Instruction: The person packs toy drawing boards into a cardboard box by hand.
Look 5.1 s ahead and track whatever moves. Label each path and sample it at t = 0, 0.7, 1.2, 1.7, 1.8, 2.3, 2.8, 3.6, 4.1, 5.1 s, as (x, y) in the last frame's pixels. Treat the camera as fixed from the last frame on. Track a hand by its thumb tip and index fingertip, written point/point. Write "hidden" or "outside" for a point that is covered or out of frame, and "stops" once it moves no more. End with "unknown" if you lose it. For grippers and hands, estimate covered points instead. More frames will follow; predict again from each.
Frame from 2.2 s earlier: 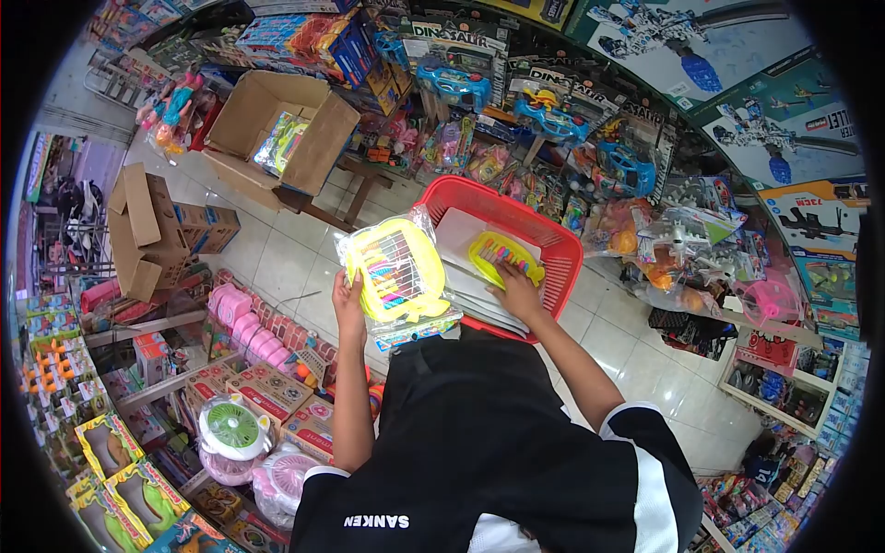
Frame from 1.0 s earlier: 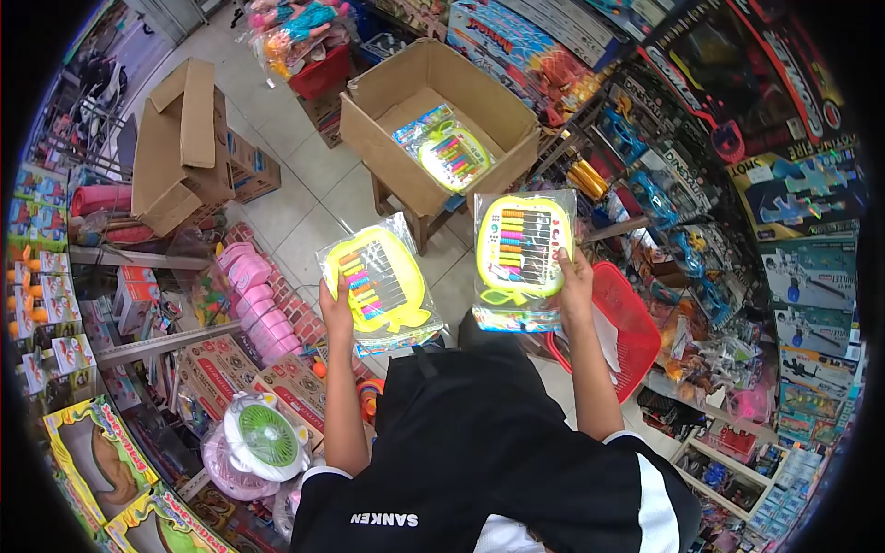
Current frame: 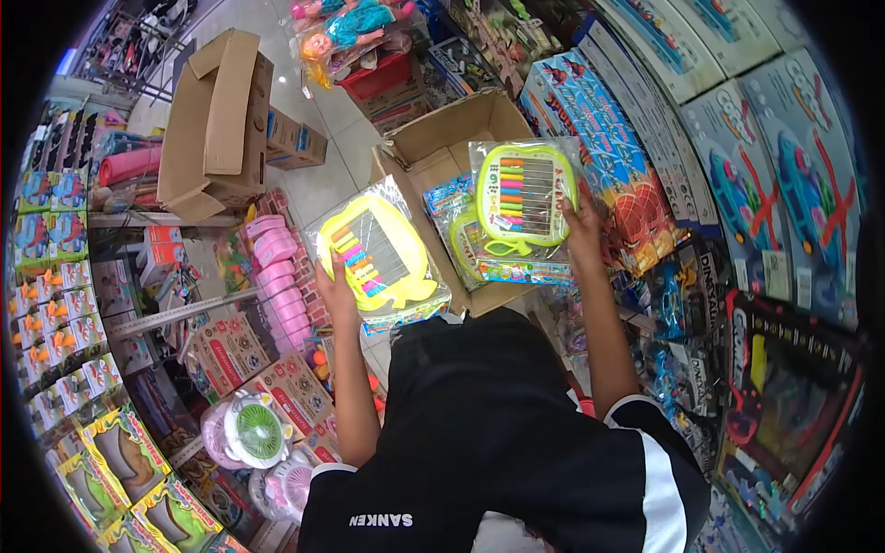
yellow apple-shaped abacus toy in a clear bag: (379, 257) (383, 252) (439, 218) (481, 183) (486, 188) (478, 229) (474, 227) (479, 233) stops
yellow apple-shaped abacus toy in a clear bag: (524, 205) (468, 217) (489, 214) (489, 214) (489, 214) hidden hidden hidden hidden hidden
left hand: (333, 254)/(335, 249) (337, 251)/(338, 245) (397, 208)/(394, 207) (440, 209)/(445, 191) (438, 220)/(450, 192) (466, 274)/(461, 272) (469, 272)/(470, 273) (382, 342)/(377, 345) (359, 399)/(361, 393) (428, 413)/(426, 411)
right hand: (563, 201)/(560, 187) (504, 222)/(515, 215) (491, 184)/(488, 195) (530, 183)/(521, 173) (538, 179)/(526, 164) (505, 230)/(509, 204) (502, 244)/(511, 212) (517, 321)/(523, 323) (473, 395)/(475, 396) (564, 472)/(560, 471)

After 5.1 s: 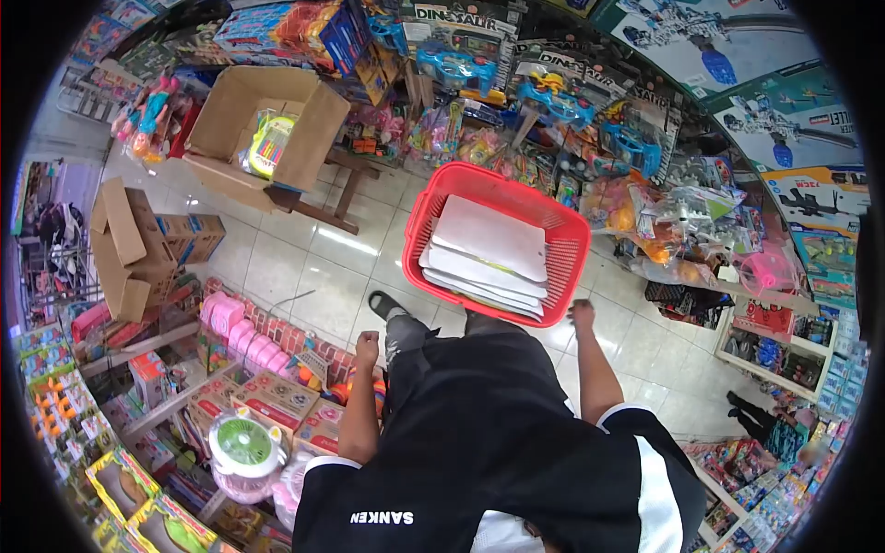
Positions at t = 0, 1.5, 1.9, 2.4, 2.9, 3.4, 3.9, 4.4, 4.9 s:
red apple abacus toy on a colorful card: (491, 236) (417, 268) (411, 292) (388, 298) (310, 301) (243, 299) (200, 239) (196, 203) (189, 202)
yellow apple-shaped abacus toy in a clear bag: hidden (516, 240) (498, 238) (487, 221) (438, 214) (321, 240) (277, 168) (259, 112) (266, 148)
left hand: (375, 332)/(375, 333) (389, 287)/(391, 276) (385, 308)/(385, 299) (363, 314)/(363, 306) (282, 317)/(288, 309) (218, 320)/(225, 312) (177, 258)/(183, 254) (175, 222)/(180, 223) (166, 223)/(172, 225)
right hand: (574, 298)/(573, 302) (481, 230)/(468, 244) (480, 261)/(480, 236) (507, 230)/(505, 223) (466, 177)/(456, 188) (323, 203)/(324, 209) (283, 130)/(282, 137) (257, 87)/(264, 90) (273, 136)/(276, 115)

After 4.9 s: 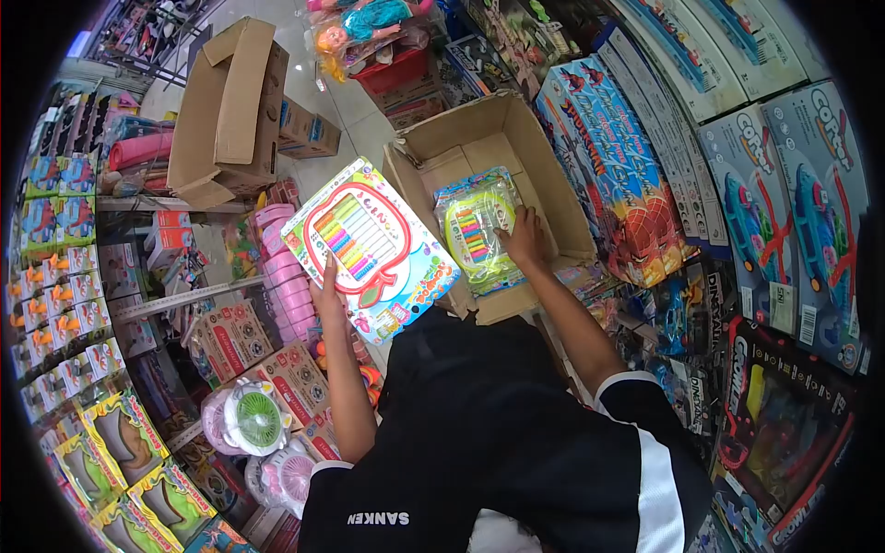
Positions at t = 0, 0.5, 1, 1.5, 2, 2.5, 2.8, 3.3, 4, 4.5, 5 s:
red apple abacus toy on a colorful card: (371, 246) (449, 219) (484, 226) (486, 227) (495, 224) stops
green apple abacus toy on a colorful card: (545, 451) (545, 451) (545, 451) (545, 451) (545, 451) (545, 451) (545, 451) (545, 451) (552, 458) (565, 463) (571, 450)
left hand: (329, 259)/(330, 250) (418, 216)/(419, 213) (473, 229)/(432, 209) (468, 246)/(453, 218) (420, 297)/(414, 293) (360, 349)/(352, 346) (368, 349)/(361, 346) (485, 384)/(483, 379) (531, 469)/(546, 462) (561, 455)/(566, 455) (595, 424)/(592, 421)
right hand: (498, 230)/(518, 212) (512, 199)/(508, 200) (512, 208)/(525, 198) (511, 217)/(531, 202) (565, 313)/(575, 314) (449, 415)/(450, 420) (440, 451)/(436, 452) (461, 465)/(458, 462) (533, 489)/(541, 490) (528, 493)/(537, 496) (553, 484)/(555, 480)

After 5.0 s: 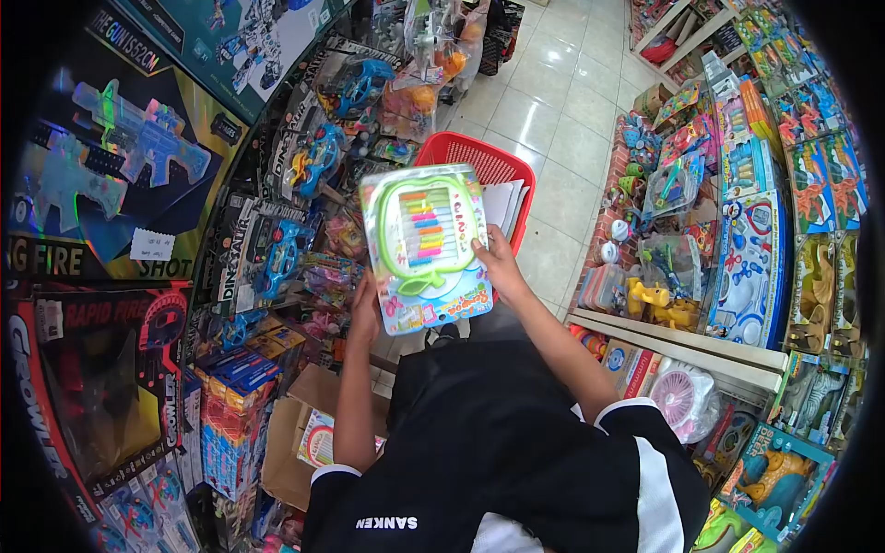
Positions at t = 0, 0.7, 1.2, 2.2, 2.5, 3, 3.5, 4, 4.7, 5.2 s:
green apple abacus toy on a colorful card: (427, 246) (382, 286) (382, 292) (423, 418) (402, 470) (351, 527) (318, 540) (319, 544) (302, 511) (321, 469)
green apple abacus toy on a colorful card: (498, 206) (458, 238) (438, 234) (578, 348) (546, 393) (413, 481) (338, 504) (327, 467) (313, 498) (313, 498)
left hand: (372, 274)/(379, 264) (351, 304)/(344, 291) (346, 314)/(342, 299) (411, 458)/(394, 445) (399, 512)/(382, 502) outside/(344, 548) outside outside (309, 530)/(302, 518) (305, 508)/(299, 497)
right hand: (473, 241)/(472, 232) (495, 269)/(475, 251) (466, 228)/(459, 223) (608, 300)/(591, 295) (581, 332)/(566, 325) (460, 434)/(447, 424) (371, 485)/(365, 476) (365, 461)/(361, 451) (330, 512)/(328, 500) (325, 443)/(319, 429)

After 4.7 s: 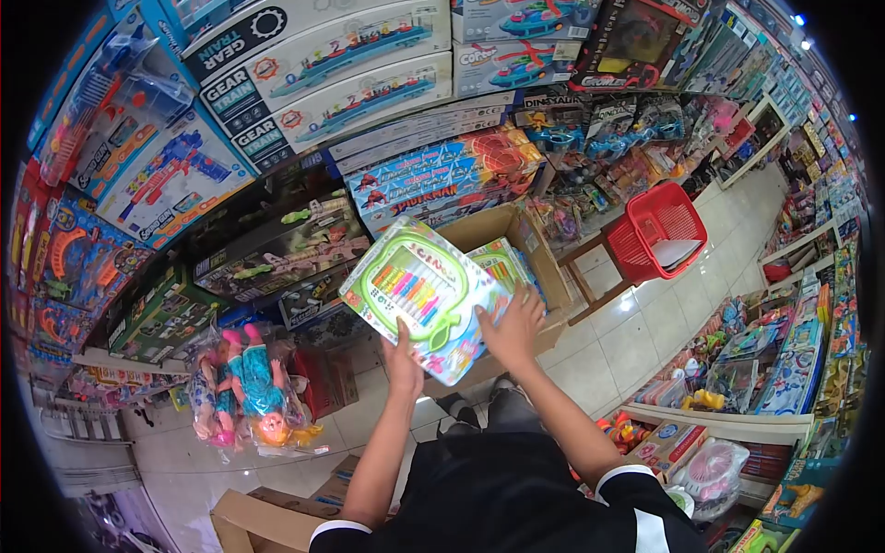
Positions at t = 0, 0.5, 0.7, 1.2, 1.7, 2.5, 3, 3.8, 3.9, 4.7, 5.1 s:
green apple abacus toy on a colorful card: (425, 297) (476, 287) (475, 300) (478, 291) stops
green apple abacus toy on a colorful card: (675, 252) (675, 252) (675, 252) (675, 252) (675, 252) (682, 249) (669, 243) (676, 199) (678, 211) (679, 252) (615, 280)
left hand: (403, 324)/(397, 312) (414, 306)/(407, 297) (448, 343)/(432, 331) (473, 338)/(459, 329) (488, 420)/(487, 428) (683, 254)/(682, 250) (669, 246)/(670, 241) (684, 214)/(683, 214) (682, 226)/(678, 224) (682, 246)/(669, 240) (626, 328)/(606, 320)
right hand: (485, 310)/(525, 280) (521, 263)/(527, 249) (515, 270)/(524, 241) (558, 302)/(556, 281) (611, 424)/(610, 426) (656, 380)/(652, 384) (682, 324)/(678, 324) (714, 215)/(703, 214) (715, 215)/(704, 214) (708, 224)/(701, 218) (661, 289)/(649, 279)

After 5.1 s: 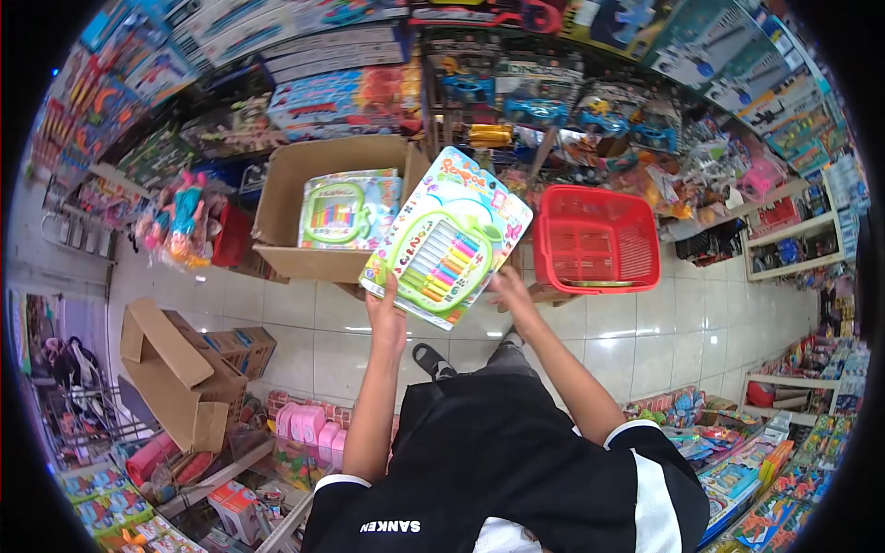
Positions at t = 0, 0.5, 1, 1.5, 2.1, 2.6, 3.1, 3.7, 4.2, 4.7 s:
green apple abacus toy on a colorful card: (447, 238) (366, 264) (312, 232) (335, 200) (348, 210) stops
apple abacus toy on a white-backed card: (597, 283) (597, 283) (597, 283) (597, 283) (597, 283) (597, 283) (597, 283) (597, 283) (601, 284) (606, 267)
left hand: (392, 275)/(387, 261) (316, 295)/(324, 283) (257, 248)/(261, 242) (288, 213)/(287, 214) (312, 247)/(314, 238) (259, 238)/(255, 233) (306, 338)/(305, 343) (416, 306)/(416, 307) (574, 276)/(580, 269) (606, 245)/(614, 211)
right hand: (496, 276)/(499, 261) (408, 267)/(408, 241) (368, 195)/(360, 192) (366, 187)/(394, 178) (368, 212)/(388, 191) (391, 255)/(398, 243) (427, 407)/(427, 414) (468, 416)/(465, 415) (594, 298)/(606, 289) (623, 271)/(626, 262)

